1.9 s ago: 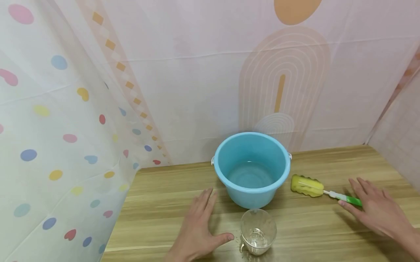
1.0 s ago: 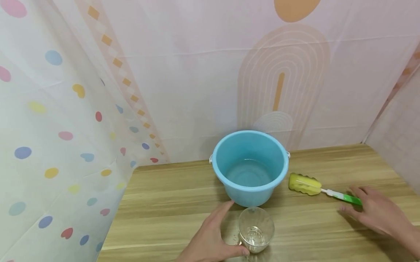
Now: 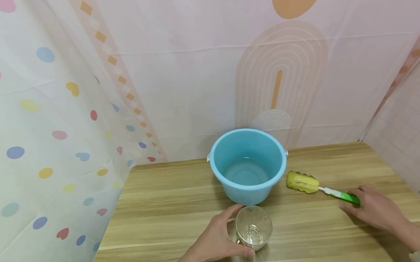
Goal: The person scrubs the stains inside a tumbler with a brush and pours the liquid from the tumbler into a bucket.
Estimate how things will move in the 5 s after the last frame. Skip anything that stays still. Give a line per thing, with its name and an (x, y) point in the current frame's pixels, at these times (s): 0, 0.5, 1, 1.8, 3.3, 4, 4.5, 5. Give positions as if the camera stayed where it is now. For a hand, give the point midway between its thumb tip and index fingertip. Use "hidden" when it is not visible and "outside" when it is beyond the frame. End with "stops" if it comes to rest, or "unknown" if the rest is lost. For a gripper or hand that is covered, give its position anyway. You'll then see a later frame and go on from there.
yellow sponge brush with green and white handle: (329, 191) (329, 192) (330, 190) (330, 190) (346, 177) (343, 175) (331, 181) (320, 188)
right hand: (332, 198) (333, 200) (336, 199) (336, 199) (350, 189) (347, 187) (340, 191) (331, 196)

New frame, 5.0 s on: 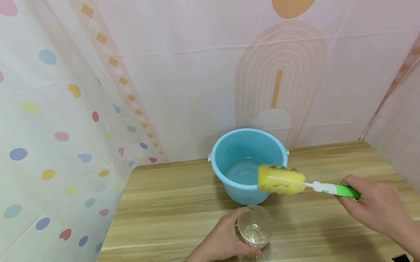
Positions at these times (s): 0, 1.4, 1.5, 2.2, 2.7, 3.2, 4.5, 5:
yellow sponge brush with green and white handle: (320, 187) (302, 206) (301, 205) (296, 205) (285, 202) (276, 206) (261, 212) (264, 209)
right hand: (331, 194) (319, 201) (318, 199) (313, 194) (301, 186) (283, 188) (258, 198) (263, 193)

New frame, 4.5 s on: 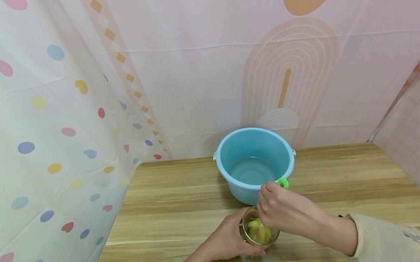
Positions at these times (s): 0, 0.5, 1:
right hand: (264, 199) (269, 193) (276, 195)

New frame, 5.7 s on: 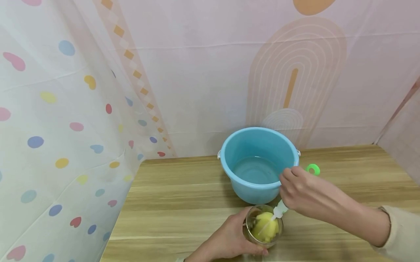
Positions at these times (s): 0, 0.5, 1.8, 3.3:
yellow sponge brush with green and white handle: (282, 208) (279, 217) (275, 202) (276, 216)
right hand: (289, 183) (290, 192) (280, 174) (286, 195)

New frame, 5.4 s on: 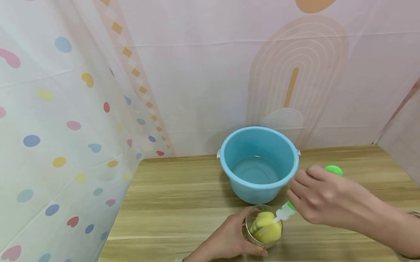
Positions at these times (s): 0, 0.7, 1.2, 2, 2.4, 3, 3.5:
yellow sponge brush with green and white handle: (286, 211) (270, 203) (275, 193) (290, 200) (290, 208) (282, 200) (289, 189)
right hand: (299, 186) (275, 174) (282, 164) (305, 174) (305, 179) (298, 171) (308, 162)

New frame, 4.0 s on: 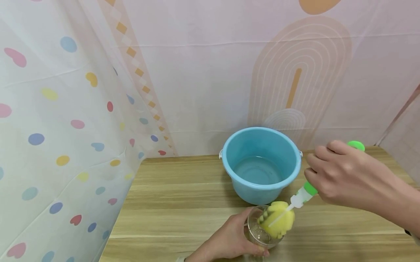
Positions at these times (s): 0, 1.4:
yellow sponge brush with green and white handle: (301, 198) (295, 192)

